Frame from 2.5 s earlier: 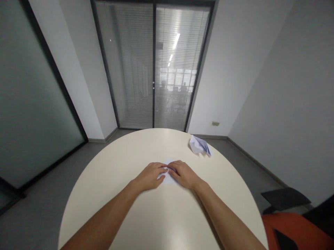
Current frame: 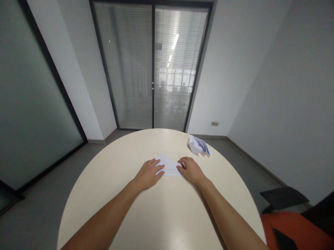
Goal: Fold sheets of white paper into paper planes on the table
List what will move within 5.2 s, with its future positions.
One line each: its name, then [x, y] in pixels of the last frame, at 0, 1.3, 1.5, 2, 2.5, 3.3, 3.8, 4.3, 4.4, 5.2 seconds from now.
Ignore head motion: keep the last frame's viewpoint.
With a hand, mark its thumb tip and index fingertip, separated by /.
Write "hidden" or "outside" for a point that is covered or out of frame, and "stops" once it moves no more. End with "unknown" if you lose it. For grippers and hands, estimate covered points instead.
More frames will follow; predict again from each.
left hand: [163, 173]/[165, 166] [149, 164]/[146, 163] [149, 164]/[146, 162] [149, 165]/[150, 160] [150, 164]/[151, 168] [161, 172]/[159, 167] [160, 171]/[158, 166] [159, 169]/[156, 169] [159, 169]/[156, 169] [158, 165]/[155, 166]

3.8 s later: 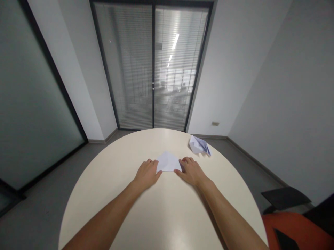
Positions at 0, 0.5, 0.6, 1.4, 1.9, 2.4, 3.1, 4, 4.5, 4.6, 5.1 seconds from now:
left hand: [161, 171]/[159, 166] [160, 169]/[157, 169] [160, 169]/[156, 169] [158, 165]/[156, 166] [154, 162]/[154, 161] [153, 164]/[155, 160] [157, 167]/[161, 168] [164, 173]/[167, 165] [165, 172]/[167, 166] [165, 174]/[168, 169] [168, 176]/[170, 171]
right hand: [176, 170]/[179, 164] [178, 171]/[180, 165] [179, 171]/[181, 166] [180, 165]/[182, 167] [184, 162]/[183, 162] [184, 163]/[183, 160] [180, 167]/[172, 164] [166, 176]/[166, 163] [173, 169]/[174, 160] [172, 169]/[171, 162] [172, 170]/[173, 159]

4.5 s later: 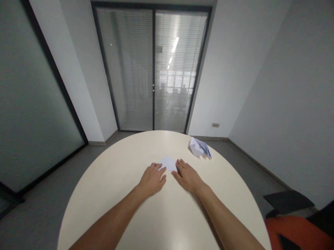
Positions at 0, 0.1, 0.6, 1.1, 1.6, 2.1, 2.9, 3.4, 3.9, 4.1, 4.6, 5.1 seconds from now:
left hand: [165, 176]/[167, 169] [166, 177]/[168, 172] [168, 180]/[170, 174] [167, 177]/[168, 175] [163, 171]/[162, 172] [163, 173]/[163, 171] [159, 165]/[160, 167] [157, 162]/[158, 162] [157, 158]/[158, 159] [156, 159]/[156, 155] [156, 161]/[157, 157] [158, 163]/[159, 157]
right hand: [173, 172]/[175, 163] [173, 172]/[171, 165] [173, 173]/[173, 162] [171, 180]/[171, 164] [175, 174]/[171, 165] [176, 173]/[171, 166] [175, 162]/[185, 147] [175, 163]/[180, 149] [173, 166]/[170, 157] [171, 170]/[166, 160] [167, 177]/[165, 162] [172, 168]/[167, 162]

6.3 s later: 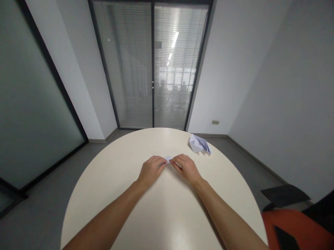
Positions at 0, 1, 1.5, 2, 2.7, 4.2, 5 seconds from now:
folded white paper sheet: [168, 160] [171, 160] [168, 164] [169, 168] [170, 170] [168, 171] [168, 165]
left hand: [166, 164]/[167, 163] [163, 164]/[167, 162] [165, 172]/[170, 172] [167, 178]/[173, 181] [165, 180]/[170, 184] [168, 177]/[167, 169] [167, 173]/[166, 166]
right hand: [171, 163]/[170, 162] [179, 162]/[178, 162] [179, 169]/[171, 168] [173, 171]/[168, 163] [173, 171]/[166, 163] [173, 170]/[168, 162] [176, 170]/[169, 168]

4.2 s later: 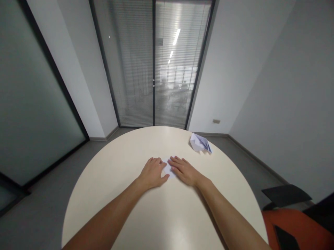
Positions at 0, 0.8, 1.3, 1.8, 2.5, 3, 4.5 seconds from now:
left hand: [168, 175]/[167, 167] [167, 171]/[166, 164] [166, 173]/[167, 167] [166, 172]/[167, 167] [162, 167]/[164, 168] stops
right hand: [173, 168]/[168, 160] [176, 168]/[169, 166] [179, 167]/[174, 166] [175, 173]/[170, 170] [175, 163]/[175, 167] [176, 162]/[174, 164] [176, 165]/[170, 162]

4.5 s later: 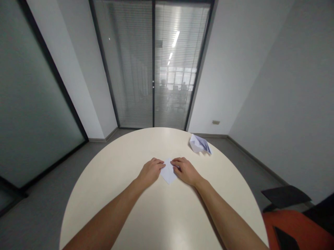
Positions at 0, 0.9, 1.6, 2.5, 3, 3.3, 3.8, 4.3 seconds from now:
folded white paper sheet: [169, 172] [166, 170] [166, 165] [167, 165] [168, 164] [168, 162] [167, 158] [166, 165]
left hand: [160, 168]/[166, 166] [164, 175]/[168, 168] [166, 175]/[171, 173] [162, 172]/[163, 171] [162, 172]/[164, 171] [161, 168]/[161, 170] [156, 157]/[158, 158] [156, 159]/[157, 158]
right hand: [175, 167]/[169, 164] [173, 171]/[168, 166] [173, 173]/[174, 174] [173, 175]/[170, 163] [173, 172]/[171, 167] [172, 171]/[172, 166] [177, 161]/[176, 162] [177, 161]/[178, 167]

